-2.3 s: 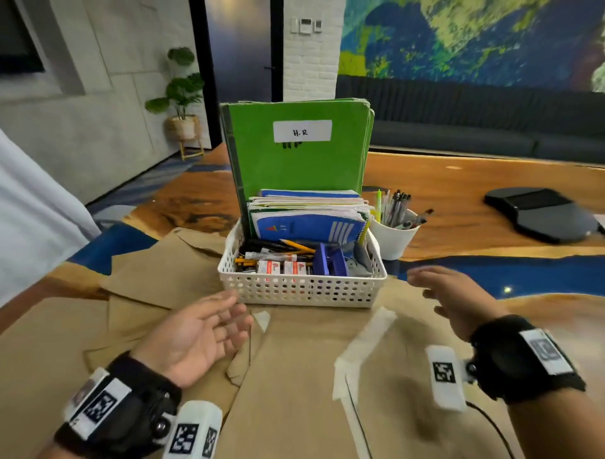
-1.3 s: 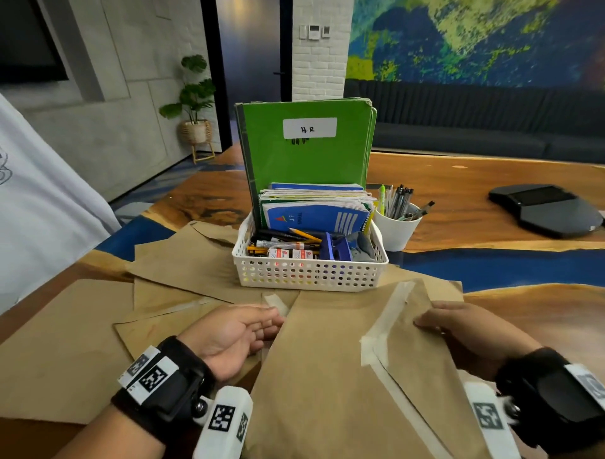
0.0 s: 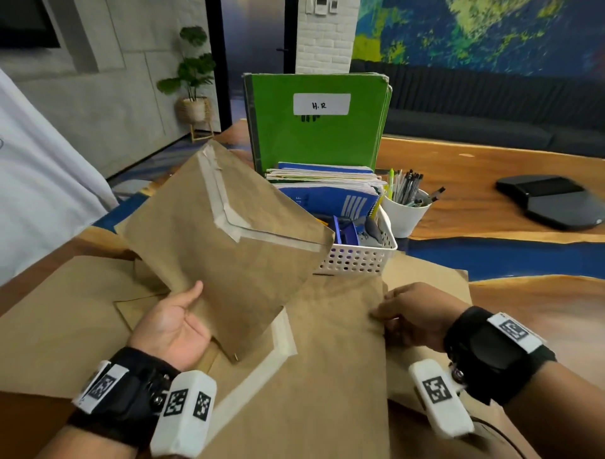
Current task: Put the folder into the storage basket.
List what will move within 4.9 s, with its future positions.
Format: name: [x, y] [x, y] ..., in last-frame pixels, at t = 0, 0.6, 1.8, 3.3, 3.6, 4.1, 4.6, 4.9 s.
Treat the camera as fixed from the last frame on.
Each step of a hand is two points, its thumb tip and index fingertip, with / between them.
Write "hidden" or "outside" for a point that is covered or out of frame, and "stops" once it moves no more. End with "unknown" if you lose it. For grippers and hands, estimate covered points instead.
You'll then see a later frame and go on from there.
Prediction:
brown envelope with white tape: [230, 246] [275, 263] [240, 281] [323, 49] [346, 73] [337, 83] stops
brown envelope with white tape: [312, 379] [464, 235] [316, 290] [323, 100] [329, 109] [326, 123] stops
brown paper envelope: [242, 216] [242, 216] [242, 216] [242, 216] [242, 216] [242, 216] [212, 233] [218, 188]
left hand: [207, 281]/[222, 271] [223, 282]/[235, 267] [251, 275]/[263, 267] [267, 141]/[270, 139] [279, 158]/[272, 163] [249, 172]/[242, 177] [171, 238]/[147, 228] [166, 181]/[165, 180]
right hand: [374, 319]/[378, 319] [469, 169]/[453, 172] [380, 273]/[376, 257] [323, 198]/[327, 184] [322, 200]/[328, 185] [324, 202]/[328, 185] [323, 199]/[328, 180] [325, 201]/[323, 154]

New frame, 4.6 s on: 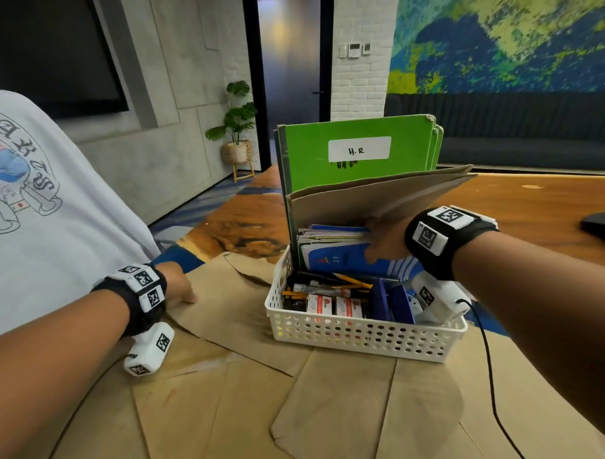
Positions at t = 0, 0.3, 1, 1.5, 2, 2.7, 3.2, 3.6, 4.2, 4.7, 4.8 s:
brown paper envelope: [236, 308] [237, 271] [185, 89] [385, 56] [389, 171] [375, 162] stops
brown paper envelope: [194, 350] [194, 350] [194, 350] [194, 350] [194, 350] [213, 316] [208, 264] [226, 106] [369, 76] [337, 67] [350, 78]
left hand: [198, 299]/[176, 287] [194, 243]/[193, 241] [105, 7]/[113, 1] [241, 42]/[261, 34] [316, 150]/[329, 145] [203, 307]/[174, 284] [184, 206]/[177, 198] [144, 62]/[131, 33] [272, 138]/[212, 79] [252, 116]/[237, 127] [252, 96]/[243, 97]
right hand: [365, 258]/[370, 232] [367, 259]/[363, 204] [366, 256]/[362, 204] [361, 258]/[365, 227] [364, 260]/[368, 239] [365, 258]/[359, 208] [365, 257]/[360, 208] [354, 264]/[360, 211] [438, 109]/[437, 104] [371, 219]/[383, 201] [372, 260]/[383, 215]

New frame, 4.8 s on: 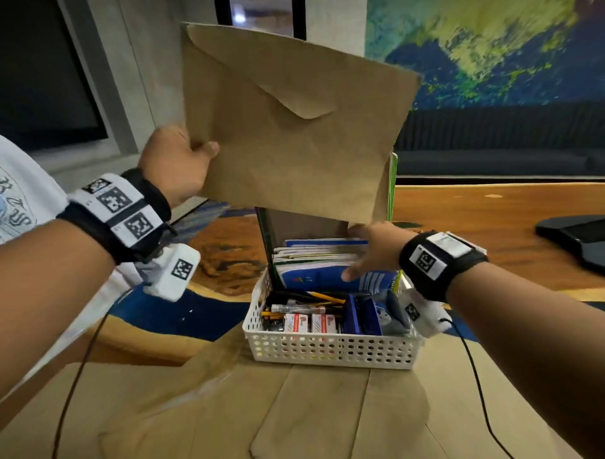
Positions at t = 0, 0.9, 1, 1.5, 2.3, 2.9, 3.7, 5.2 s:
brown paper envelope: [298, 128] [335, 211] [335, 212] [332, 207] [321, 199] [321, 199] hidden hidden
worn brown envelope with clear tape: [189, 412] [189, 412] [189, 412] [189, 412] [198, 441] [145, 387] [262, 148] [297, 195]
left hand: [219, 138]/[212, 138] [297, 179]/[313, 185] [301, 180]/[316, 186] [299, 182]/[313, 189] [220, 374]/[201, 348] [160, 301]/[154, 301] [222, 197]/[124, 123] [255, 280]/[250, 273]
right hand: [341, 278]/[351, 234] [336, 286]/[341, 260] [336, 285]/[339, 258] [338, 269]/[342, 248] [337, 277]/[347, 248] [325, 271]/[341, 243] [339, 197]/[321, 186] [410, 256]/[412, 264]

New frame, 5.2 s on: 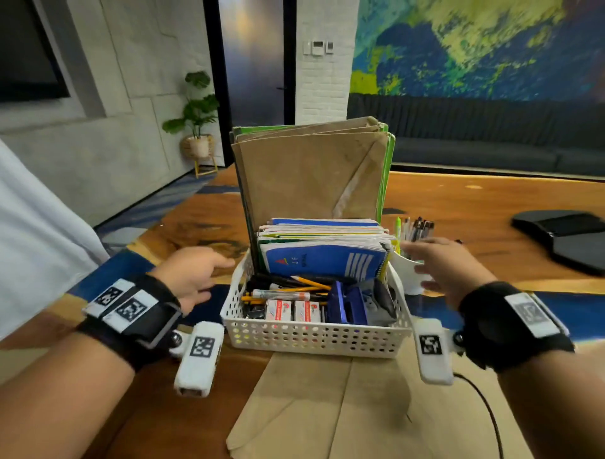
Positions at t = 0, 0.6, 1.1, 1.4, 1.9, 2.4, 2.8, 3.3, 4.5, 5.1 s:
white perforated storage basket: [317, 331] [300, 289] [296, 283] stops
brown paper envelope: [416, 407] [416, 407] [416, 407] [413, 433] outside [453, 444] [324, 258] [269, 73] [302, 158] [303, 174]
brown paper envelope: [293, 407] [293, 407] [293, 407] [293, 407] [297, 409] [350, 358] stops
left hand: [235, 261]/[230, 254] [221, 279]/[243, 258] [235, 265]/[229, 269] [278, 338]/[268, 333] [255, 408]/[284, 389] [275, 393]/[272, 374] [237, 293]/[239, 267] [196, 35]/[210, 25] [265, 121]/[289, 125] [294, 151]/[282, 145]
right hand: [400, 243]/[401, 251] [365, 280]/[361, 269] [387, 287]/[387, 291] [390, 351]/[399, 323] [406, 374]/[411, 355] [462, 284]/[451, 285] [426, 196]/[423, 190] [318, 223]/[322, 197] [308, 242]/[312, 219] [309, 243]/[314, 221]

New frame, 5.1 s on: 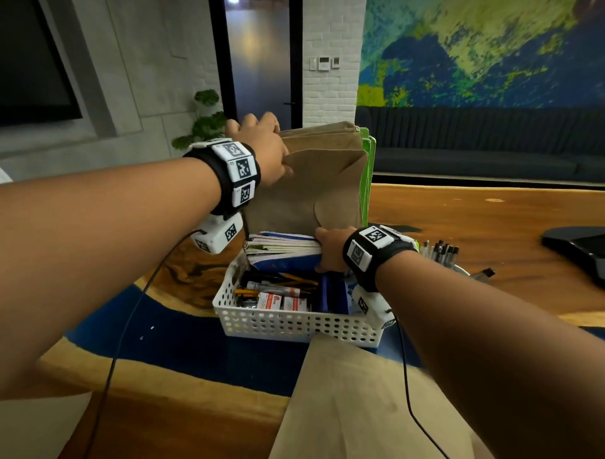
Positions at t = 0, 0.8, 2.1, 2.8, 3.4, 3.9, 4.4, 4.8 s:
brown paper envelope: [307, 194] [297, 233] [297, 233] hidden hidden hidden hidden hidden
brown paper envelope: [369, 407] outside [324, 391] [273, 131] [314, 160] [322, 180] [288, 212] [288, 212]
brown paper envelope: [38, 426] [38, 426] [38, 426] [38, 426] [38, 426] [38, 426] [38, 426] outside
left hand: [296, 169]/[283, 163] [308, 441]/[300, 418] [253, 393]/[249, 367] [193, 101]/[239, 99] [259, 114]/[294, 121] [285, 176]/[287, 147] [178, 254]/[185, 201] [61, 438]/[81, 381]
right hand: [315, 270]/[320, 245] [313, 279]/[323, 252] [360, 324]/[352, 317] [324, 247]/[331, 215] [325, 259]/[320, 242] [309, 265]/[319, 242] [309, 263]/[318, 237] [309, 260]/[320, 228]

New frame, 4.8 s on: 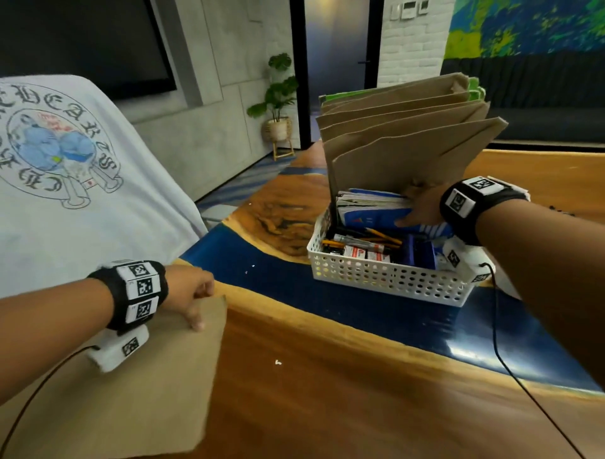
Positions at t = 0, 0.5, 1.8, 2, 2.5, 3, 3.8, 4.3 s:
white perforated storage basket: [389, 274] [389, 274] [389, 274] [389, 274] [405, 259] [388, 261] [406, 261] [400, 255]
brown paper envelope: [128, 388] [301, 260] [391, 146] [390, 148] [409, 172] [393, 131] stops
white cup of pens: [554, 235] [554, 235] [554, 235] [554, 235] [554, 235] [554, 235] [520, 250] [515, 229]
left hand: [202, 331]/[210, 296] [270, 164]/[284, 159] [350, 161]/[342, 171] [347, 174]/[337, 179] [364, 245]/[337, 227] [356, 242]/[341, 224] [354, 236]/[351, 223] [355, 244]/[344, 232]
right hand: [394, 219]/[406, 189] [389, 222]/[393, 189] [391, 228]/[402, 205] [401, 218]/[403, 207] [399, 192]/[400, 166] [403, 186]/[415, 157] [491, 272]/[504, 242] [494, 231]/[493, 221]

